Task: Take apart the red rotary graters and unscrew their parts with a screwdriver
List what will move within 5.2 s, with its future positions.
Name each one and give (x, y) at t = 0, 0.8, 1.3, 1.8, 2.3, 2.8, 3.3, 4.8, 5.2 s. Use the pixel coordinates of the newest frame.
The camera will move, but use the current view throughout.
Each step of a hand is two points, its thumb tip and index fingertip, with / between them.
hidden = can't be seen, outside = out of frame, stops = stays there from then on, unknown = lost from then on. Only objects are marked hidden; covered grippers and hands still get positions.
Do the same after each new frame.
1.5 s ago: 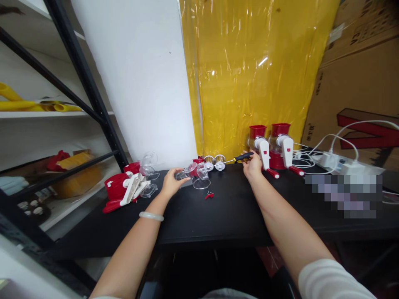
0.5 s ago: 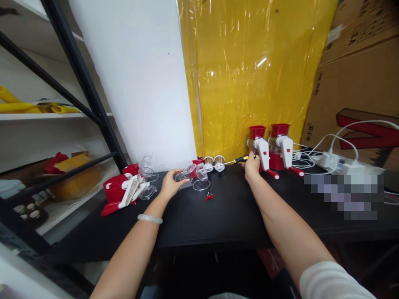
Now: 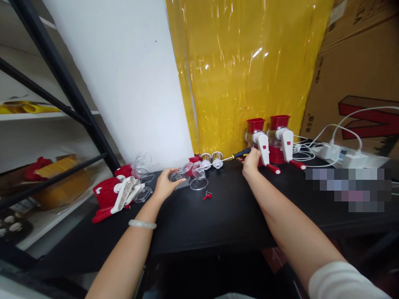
right hand: (253, 146)/(250, 149) (245, 144)/(246, 150) (252, 144)/(250, 149) (248, 144)/(248, 148) (255, 143)/(251, 149) (250, 145)/(250, 148) (256, 141)/(252, 148) (250, 140)/(249, 147) (251, 147)/(248, 147)

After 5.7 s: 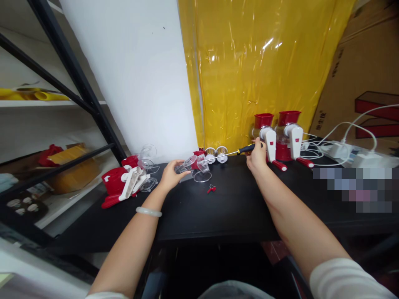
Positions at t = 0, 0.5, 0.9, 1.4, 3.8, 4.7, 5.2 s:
right hand: (258, 136)/(255, 142) (255, 136)/(255, 143) (254, 140)/(255, 142) (255, 138)/(255, 144) (258, 140)/(257, 145) (263, 148)/(261, 143) (260, 141)/(262, 146)

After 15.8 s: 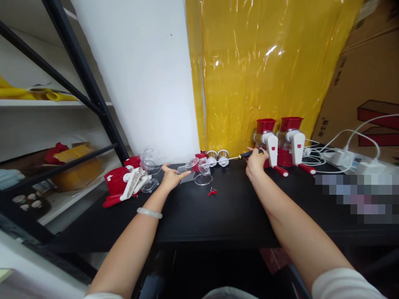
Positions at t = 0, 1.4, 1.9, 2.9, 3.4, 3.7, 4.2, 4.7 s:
left hand: (189, 172)/(176, 165) (190, 172)/(186, 167) stops
right hand: (254, 148)/(261, 150) (256, 144)/(256, 145) (255, 152)/(255, 153) (257, 148)/(253, 158) (256, 156)/(257, 153) (256, 149)/(255, 157) (259, 154)/(256, 153) (256, 156)/(257, 153)

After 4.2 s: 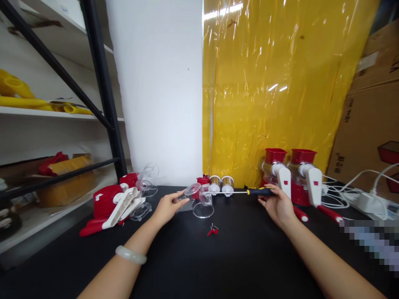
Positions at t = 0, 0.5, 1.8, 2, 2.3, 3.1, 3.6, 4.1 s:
right hand: (271, 188)/(268, 186) (268, 190)/(269, 186) (267, 191)/(268, 185) (271, 184)/(267, 187) (265, 185)/(269, 186) (265, 188)/(268, 184) (264, 182)/(265, 189) (264, 187)/(267, 184)

